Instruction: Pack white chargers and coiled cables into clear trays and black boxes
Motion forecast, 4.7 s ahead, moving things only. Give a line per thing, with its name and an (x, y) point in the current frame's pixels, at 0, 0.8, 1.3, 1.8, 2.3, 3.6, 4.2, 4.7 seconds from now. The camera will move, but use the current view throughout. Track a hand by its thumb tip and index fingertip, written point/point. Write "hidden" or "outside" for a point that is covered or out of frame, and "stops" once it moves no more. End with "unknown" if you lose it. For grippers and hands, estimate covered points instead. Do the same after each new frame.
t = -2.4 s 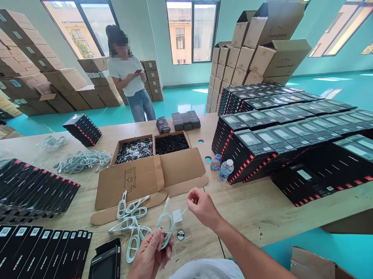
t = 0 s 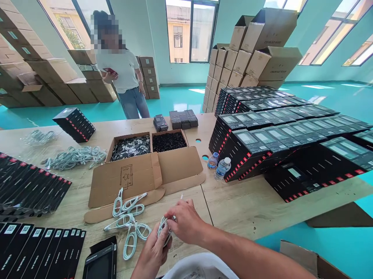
coiled white cable: (165, 230) (170, 223) (198, 199) (190, 202) (177, 208) (172, 219) (168, 222) (168, 234)
clear tray with white charger: (194, 213) (194, 213) (194, 213) (192, 188) (195, 165) hidden hidden hidden
left hand: (170, 224)/(171, 231) (174, 217)/(174, 224) (178, 225)/(169, 226) (175, 210)/(170, 211) (173, 206)/(169, 202) (166, 209)/(161, 194) (168, 211)/(160, 194) (169, 219)/(165, 202)
right hand: (167, 221)/(164, 222) (170, 202)/(165, 200) (197, 176)/(196, 190) (190, 186)/(187, 188) (182, 206)/(178, 188) (178, 197)/(180, 190) (170, 199)/(164, 191) (173, 211)/(168, 208)

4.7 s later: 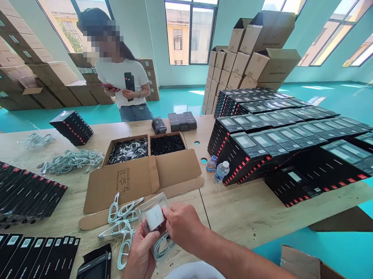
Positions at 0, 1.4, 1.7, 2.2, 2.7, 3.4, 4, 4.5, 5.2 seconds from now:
coiled white cable: (163, 245) (162, 239) (160, 235) (164, 239) (174, 263) (144, 209) (153, 203) (161, 211) hidden
clear tray with white charger: (157, 224) (155, 222) (151, 217) (158, 220) (175, 242) (158, 194) (164, 191) (167, 198) (169, 218)
black window box: (95, 266) (95, 266) (95, 266) (95, 266) outside (140, 237) (137, 227) (156, 222) (169, 220)
left hand: (163, 229)/(160, 210) (160, 230)/(153, 207) (150, 224)/(149, 199) (159, 226)/(159, 204) (124, 249)/(111, 246) (145, 247)/(131, 213) (143, 233)/(138, 199) (157, 234)/(150, 200) (174, 232)/(156, 210)
right hand: (168, 220)/(163, 217) (168, 222)/(159, 208) (170, 219)/(165, 198) (166, 235)/(161, 214) (177, 217)/(175, 212) (174, 190)/(175, 178) (178, 187)/(178, 175) (177, 193)/(172, 180) (178, 215)/(165, 209)

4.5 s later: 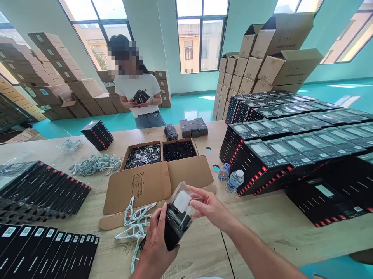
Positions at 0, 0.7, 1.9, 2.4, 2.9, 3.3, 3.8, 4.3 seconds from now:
clear tray with white charger: (181, 205) (181, 225) (190, 247) (185, 255) (184, 255) (184, 255) (183, 254) (154, 248)
black window box: (169, 228) (181, 227) (196, 248) (175, 251) (167, 247) (168, 248) (170, 253) (146, 253)
left hand: (170, 241)/(164, 205) (186, 240)/(169, 216) (182, 213)/(180, 219) (174, 232)/(176, 233) (167, 238)/(174, 235) (166, 240)/(174, 237) (166, 235)/(174, 236) (159, 263)/(143, 236)
right hand: (190, 200)/(185, 187) (191, 223)/(178, 215) (190, 212)/(191, 214) (196, 227)/(188, 225) (193, 223)/(188, 228) (193, 223)/(187, 233) (190, 231)/(186, 233) (160, 234)/(160, 223)

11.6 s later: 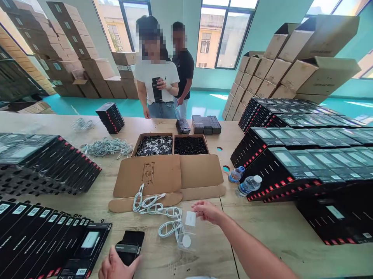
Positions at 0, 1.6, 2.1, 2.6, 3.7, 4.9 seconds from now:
clear tray with white charger: (189, 228) hidden (201, 221) (201, 221) (198, 225) (198, 225)
coiled white cable: (170, 229) (164, 244) (168, 245) (161, 243) (169, 245) (165, 236)
left hand: (135, 247)/(109, 248) (172, 243)/(165, 243) (172, 242)/(169, 240) (165, 245)/(162, 240) (180, 251)/(174, 240) (160, 231)/(163, 253)

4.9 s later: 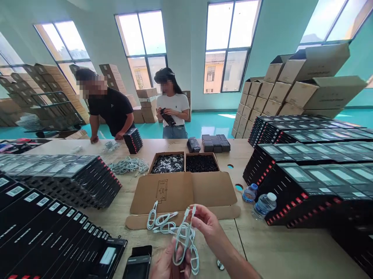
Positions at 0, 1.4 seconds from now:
coiled white cable: (183, 242) (189, 224)
left hand: (178, 236)/(181, 260) (191, 231)/(188, 238)
right hand: (193, 218)/(190, 212) (196, 211)/(197, 205)

